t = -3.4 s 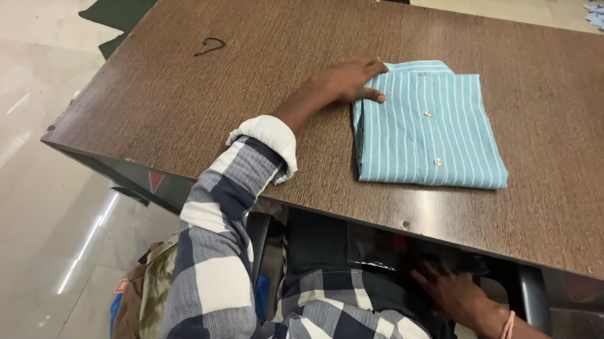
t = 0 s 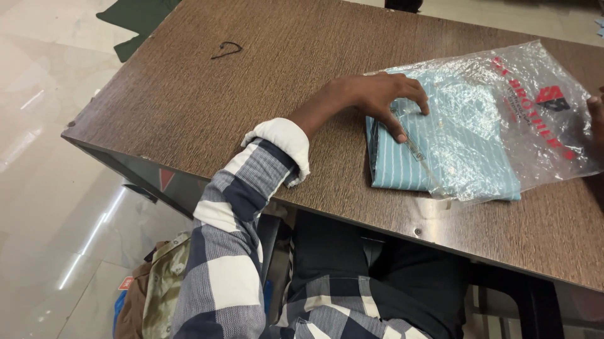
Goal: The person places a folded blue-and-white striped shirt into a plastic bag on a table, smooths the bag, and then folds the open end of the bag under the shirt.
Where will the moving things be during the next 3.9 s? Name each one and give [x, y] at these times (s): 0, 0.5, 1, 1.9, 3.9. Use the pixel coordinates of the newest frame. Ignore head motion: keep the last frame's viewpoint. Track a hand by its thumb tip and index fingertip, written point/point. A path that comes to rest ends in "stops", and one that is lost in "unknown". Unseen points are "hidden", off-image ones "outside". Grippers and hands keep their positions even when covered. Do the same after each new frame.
clear plastic bag with red print: [495, 121] [494, 122] [492, 123] [488, 123] [463, 81]
left hand: [396, 147]/[423, 114] [396, 147]/[423, 114] [396, 147]/[422, 112] [397, 145]/[423, 111] [409, 114]/[403, 85]

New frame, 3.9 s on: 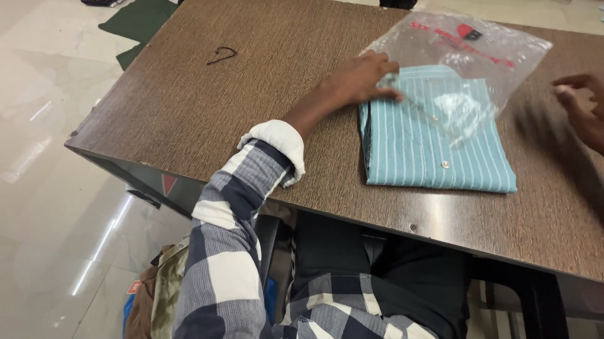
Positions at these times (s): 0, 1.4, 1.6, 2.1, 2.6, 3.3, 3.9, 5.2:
folded blue-and-white striped shirt: [436, 130] [425, 133] [423, 149] [426, 177] [447, 191] [470, 233] [435, 149] [435, 111]
clear plastic bag with red print: [455, 68] outside [426, 24] [403, 54] [411, 58] [405, 71] [416, 42] [412, 31]
left hand: [402, 104]/[396, 76] outside/[325, 16] [308, 32]/[308, 16] [317, 54]/[335, 36] [372, 73]/[369, 66] [397, 81]/[410, 71] [403, 63]/[398, 59] [393, 58]/[396, 55]
right hand: [562, 90]/[566, 85] [436, 115]/[440, 84] [458, 108]/[458, 91] [440, 147]/[426, 117] [434, 163]/[430, 130] [431, 198]/[426, 164] [465, 105]/[458, 105] [492, 95]/[487, 65]

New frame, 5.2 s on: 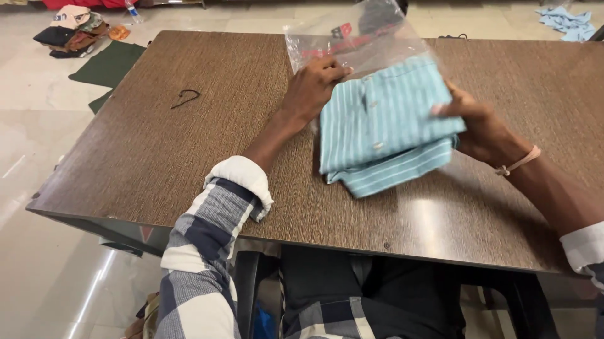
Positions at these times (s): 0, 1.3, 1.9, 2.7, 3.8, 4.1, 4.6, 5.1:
folded blue-and-white striped shirt: [390, 122] [379, 112] [382, 115] [379, 121] [393, 109] [391, 97] [409, 96] [395, 108]
clear plastic bag with red print: [359, 52] [351, 64] [351, 68] [355, 64] [365, 71] [365, 64] [387, 59] [389, 64]
left hand: [346, 78]/[349, 74] [341, 86]/[360, 89] [356, 92]/[367, 89] [366, 86]/[378, 81] [368, 71]/[368, 69] [425, 171]/[418, 152] [410, 170]/[407, 125] [405, 178]/[404, 123]
right hand: [436, 103]/[431, 76] [399, 163]/[375, 134] [406, 163]/[381, 123] [424, 138]/[396, 110] [422, 122]/[411, 95] [425, 107]/[423, 79] [456, 96]/[443, 77] [418, 137]/[400, 117]

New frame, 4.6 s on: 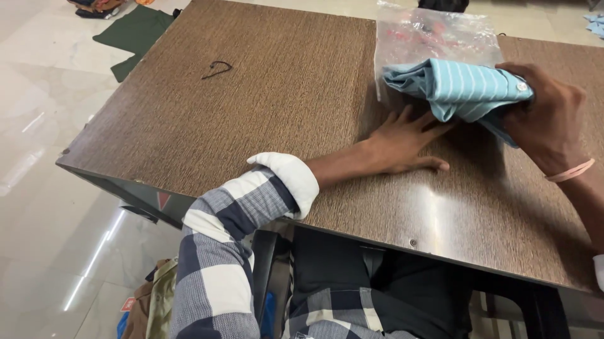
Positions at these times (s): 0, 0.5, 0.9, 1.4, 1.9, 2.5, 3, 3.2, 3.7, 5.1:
folded blue-and-white striped shirt: [458, 91] [439, 103] [442, 97] [449, 110] [441, 103] [450, 98] [444, 90] [446, 90] [435, 89] [442, 88]
clear plastic bag with red print: [439, 49] [440, 55] [440, 55] [442, 63] [443, 67] [446, 66] [439, 62] [438, 62] [434, 67] [438, 72]
left hand: [447, 170]/[448, 122] [441, 177]/[445, 120] [448, 178]/[433, 121] [438, 174]/[443, 134] [439, 173]/[431, 139] [442, 167]/[423, 137] [445, 177]/[441, 135] [445, 183]/[441, 142] [444, 192]/[453, 152] [437, 198]/[447, 159]
right hand: [512, 96]/[502, 74] [459, 137]/[443, 113] [465, 130]/[455, 94] [463, 192]/[433, 122] [461, 141]/[454, 100] [471, 122]/[464, 89] [463, 130]/[442, 95] [470, 121]/[447, 86] [450, 134]/[459, 81] [459, 133]/[464, 102]

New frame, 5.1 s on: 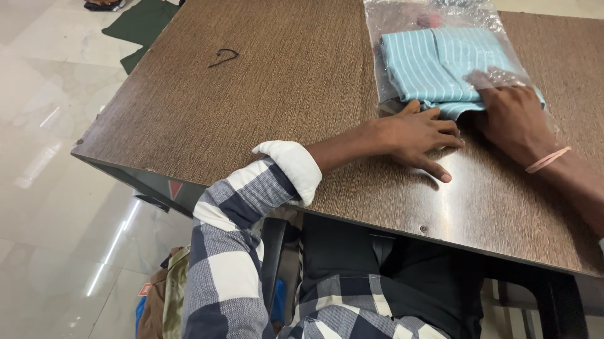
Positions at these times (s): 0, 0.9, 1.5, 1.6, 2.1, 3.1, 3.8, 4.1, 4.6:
right hand: [470, 116]/[476, 83] [473, 115]/[471, 80] [462, 119]/[460, 81] [456, 118]/[456, 84] [457, 119]/[467, 100] [456, 121]/[465, 103] [458, 122]/[465, 87] [455, 118]/[462, 78] [457, 120]/[460, 77]

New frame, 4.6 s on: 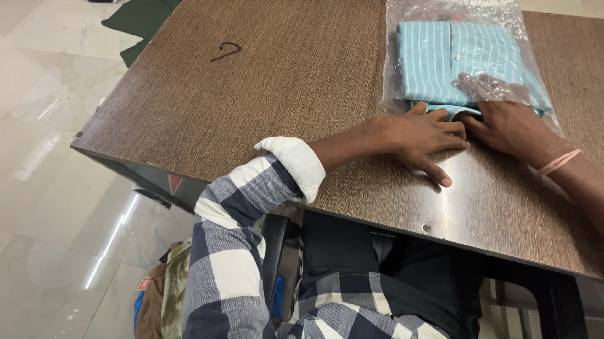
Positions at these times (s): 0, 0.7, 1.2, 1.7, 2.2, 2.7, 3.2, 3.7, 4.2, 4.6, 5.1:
folded blue-and-white striped shirt: [464, 67] [464, 67] [462, 69] [460, 45] [463, 43] [461, 39] [460, 44] [465, 31] [467, 29] [473, 30] [470, 33]
clear plastic bag with red print: [463, 57] [463, 56] [461, 59] [463, 65] [465, 65] [465, 71] [465, 71] [468, 61] [468, 58] [479, 56] [476, 57]
left hand: [445, 189]/[461, 146] [445, 190]/[462, 145] [444, 190]/[461, 146] [444, 189]/[458, 145] [444, 188]/[460, 145] [438, 175]/[456, 150] outside [430, 117]/[438, 75] [432, 85]/[426, 77] [445, 60]/[440, 50] [446, 153]/[460, 134]
right hand: [461, 119]/[466, 75] [462, 121]/[468, 79] [458, 129]/[460, 93] [438, 96]/[443, 57] [455, 84]/[467, 65] [446, 91]/[461, 63] [447, 92]/[459, 70] [435, 93]/[449, 63] [437, 88]/[465, 50] [447, 77]/[463, 63] [450, 81]/[462, 56]

